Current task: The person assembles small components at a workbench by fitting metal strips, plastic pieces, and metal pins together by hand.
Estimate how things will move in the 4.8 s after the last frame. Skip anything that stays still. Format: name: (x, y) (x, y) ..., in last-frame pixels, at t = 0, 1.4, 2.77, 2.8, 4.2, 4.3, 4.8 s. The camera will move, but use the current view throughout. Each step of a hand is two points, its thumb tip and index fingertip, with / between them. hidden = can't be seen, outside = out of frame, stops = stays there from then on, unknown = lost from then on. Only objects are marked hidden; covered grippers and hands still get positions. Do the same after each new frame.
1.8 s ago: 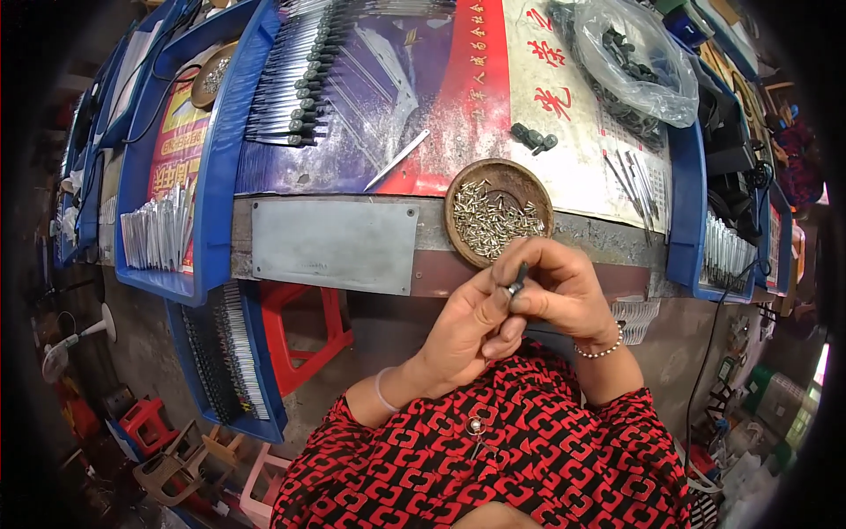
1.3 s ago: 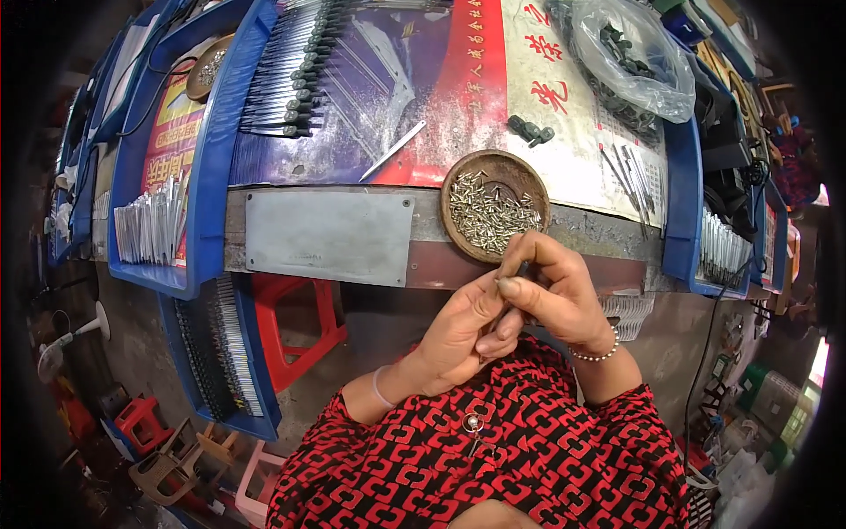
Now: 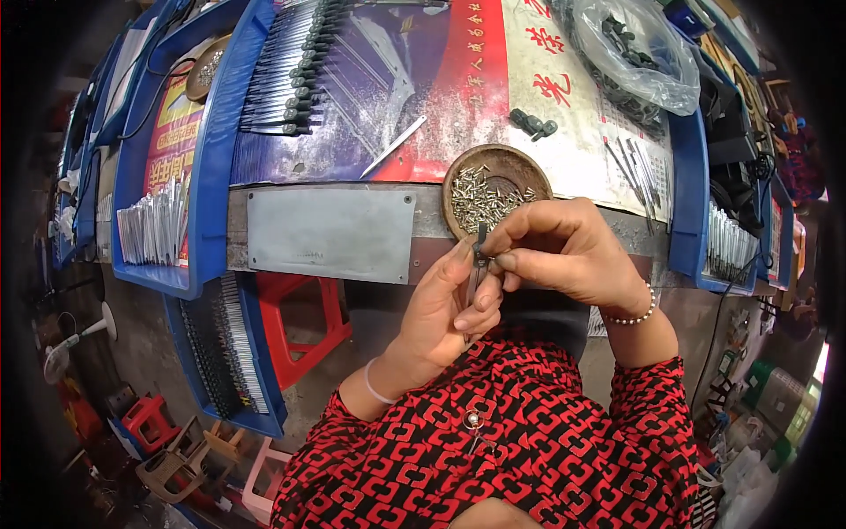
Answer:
metal drawing compass with black head: (475, 280) (467, 291) (401, 6) stops
left hand: (459, 247)/(496, 248) (469, 251)/(496, 237) (370, 230)/(349, 195) (368, 230)/(350, 196) (415, 186)/(408, 148) (413, 185)/(405, 147) (410, 180)/(402, 143)
right hand: (504, 261)/(494, 254) (511, 287)/(507, 272) (538, 346)/(545, 323) (540, 350)/(552, 330) (446, 37)/(455, 5) (439, 40)/(447, 6) (450, 42)/(455, 3)

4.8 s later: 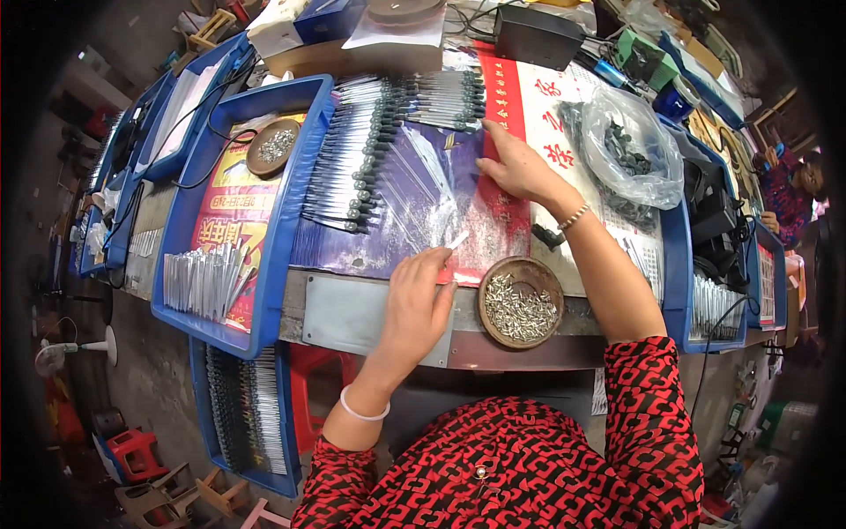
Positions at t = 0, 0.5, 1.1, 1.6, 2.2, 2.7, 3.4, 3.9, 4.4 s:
flat metal compass leg: (451, 247) hidden hidden hidden hidden hidden (534, 354) stops
flat metal compass leg: hidden hidden hidden hidden hidden hidden (581, 351) (548, 351) (550, 350)
left hand: (449, 281)/(445, 251) (445, 255)/(456, 225) (441, 147)/(441, 141) (439, 131)/(438, 124) (465, 329)/(468, 309) (493, 371)/(499, 352) (531, 366)/(538, 346) (533, 368)/(539, 354) (536, 366)/(543, 356)
right hand: (481, 160)/(485, 122) (550, 356)/(547, 323) (571, 348)/(572, 318) (596, 340)/(599, 315) (601, 265)/(602, 251) (602, 263)/(606, 255) (588, 333)/(585, 327) (548, 360)/(552, 347) (549, 358)/(554, 345)

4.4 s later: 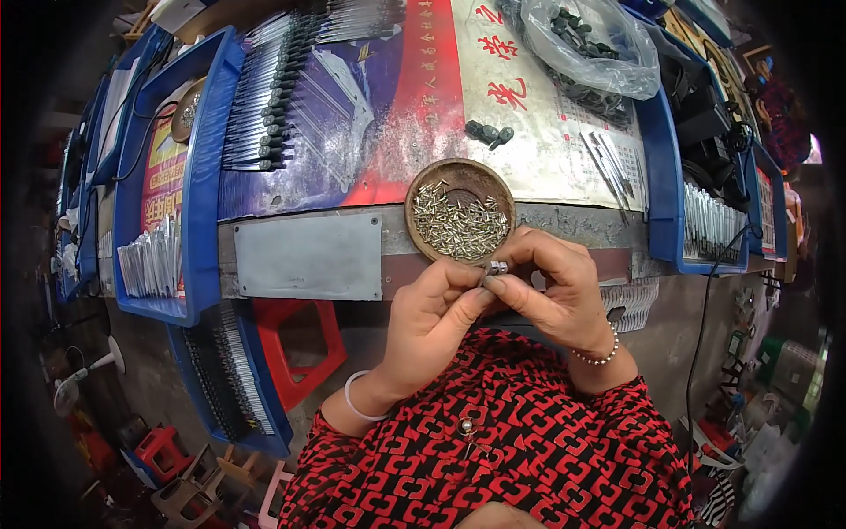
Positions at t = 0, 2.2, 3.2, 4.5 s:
flat metal compass leg: (481, 283) (466, 309) (489, 318) (467, 327)
flat metal compass leg: (497, 272) (506, 302) (495, 315) (471, 329)
left hand: (483, 293)/(491, 280) (474, 274)/(484, 278) (492, 304)/(498, 293) (461, 295)/(488, 319)
right hand: (496, 283)/(503, 265) (520, 259)/(520, 264) (494, 294)/(504, 287) (514, 231)/(512, 217)

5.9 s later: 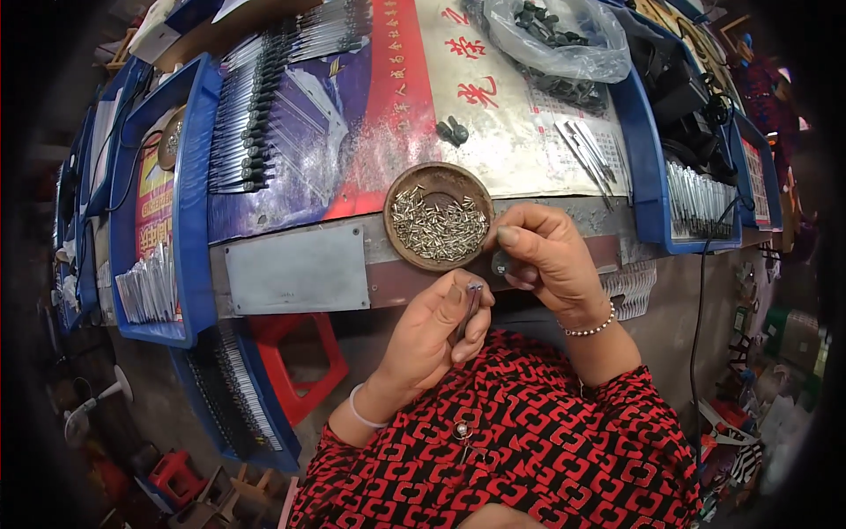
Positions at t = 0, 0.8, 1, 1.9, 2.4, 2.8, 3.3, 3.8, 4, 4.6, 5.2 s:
flat metal compass leg: (465, 315) (459, 330) (458, 324) (449, 312) (430, 316) (419, 316) (423, 307) (437, 300) (439, 298) (445, 306) (450, 325)
flat metal compass leg: (469, 316) (463, 331) (462, 325) (453, 312) (433, 316) (423, 315) (427, 307) (440, 300) (443, 298) (449, 305) (454, 325)
black plastic compass head: (501, 262) (468, 294) (467, 288) (455, 277) (433, 277) (420, 279) (424, 275) (439, 265) (443, 261) (448, 266) (455, 292)
small metal pin: hidden hidden hidden hidden hidden hidden (452, 212) (459, 231) (458, 268) (449, 275) (456, 300)
left hand: (455, 282)/(486, 299) (450, 288)/(483, 303) (448, 281)/(483, 299) (433, 266)/(460, 286) (414, 270)/(450, 288) (403, 272)/(441, 290) (408, 271)/(445, 279) (421, 261)/(458, 267) (422, 256)/(454, 270) (435, 273)/(452, 274) (443, 298)/(477, 288)
right hand: (504, 230)/(495, 238) (472, 269)/(464, 272) (472, 261)/(463, 265) (454, 252)/(448, 261) (436, 182)/(440, 173) (441, 193)/(441, 182) (466, 217)/(463, 210) (480, 236)/(469, 226) (473, 271)/(469, 259) (457, 281)/(468, 271) (457, 310)/(458, 292)

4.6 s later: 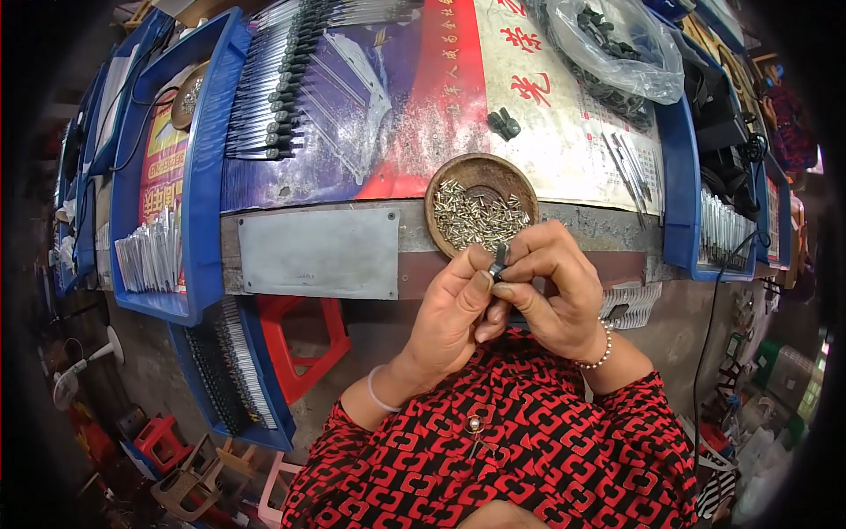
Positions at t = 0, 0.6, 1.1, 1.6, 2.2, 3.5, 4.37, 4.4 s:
flat metal compass leg: (485, 307) (488, 328) (476, 325) (456, 314) (454, 302) (465, 310) (354, 39) (350, 38)
flat metal compass leg: (489, 307) (491, 328) (479, 327) (458, 315) (457, 304) (469, 312) (356, 42) (353, 41)
black plastic compass head: (497, 267) (504, 296) (492, 288) (472, 277) (466, 267) (485, 268) (396, 39) (391, 39)
small metal pin: (493, 275) (498, 302) hidden hidden hidden hidden hidden hidden
left hand: (479, 271)/(494, 274) (486, 299)/(517, 291) (470, 285)/(505, 294) (450, 274)/(486, 286) (444, 264)/(484, 266) (462, 264)/(497, 254) (320, 226)/(328, 189) (327, 231)/(331, 193)
right hand: (500, 283)/(515, 274) (501, 314)/(500, 294) (500, 219)/(501, 208) (502, 197)/(500, 184) (507, 228)/(514, 216) (510, 252)/(495, 228) (395, 42)/(396, 31) (391, 40)/(393, 29)

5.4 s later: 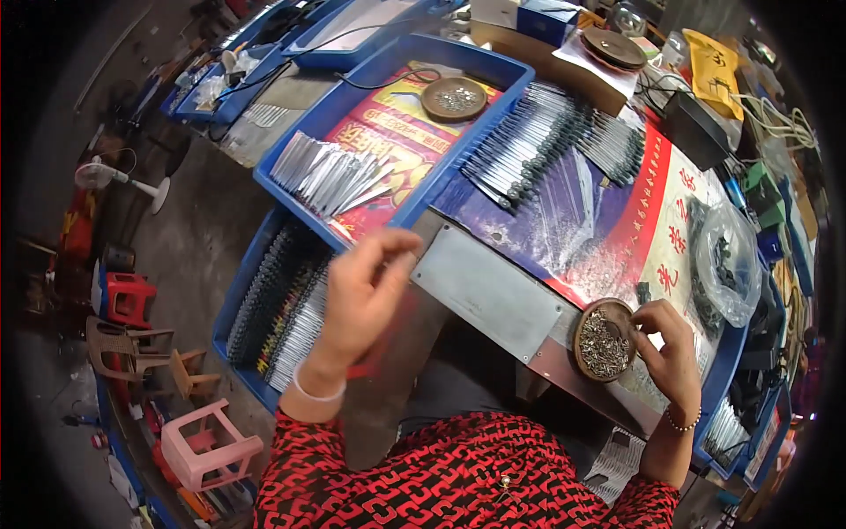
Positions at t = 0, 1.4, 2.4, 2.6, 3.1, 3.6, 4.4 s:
bunch of flat metal strips: (366, 184) (375, 192) (377, 194) (379, 198) (390, 192) (385, 186) (389, 181)
left hand: (407, 258)/(412, 245) (368, 211)/(355, 186) (373, 211)/(360, 182) (378, 212)/(363, 185) (381, 210)/(381, 190) (379, 191)/(374, 182) (375, 191)/(369, 177)
right hand: (637, 336)/(642, 321) (396, 189)/(386, 183) (391, 191)/(379, 183) (391, 187)/(381, 182) (439, 197)/(437, 184) (546, 421)/(543, 405) (536, 436)/(533, 413)

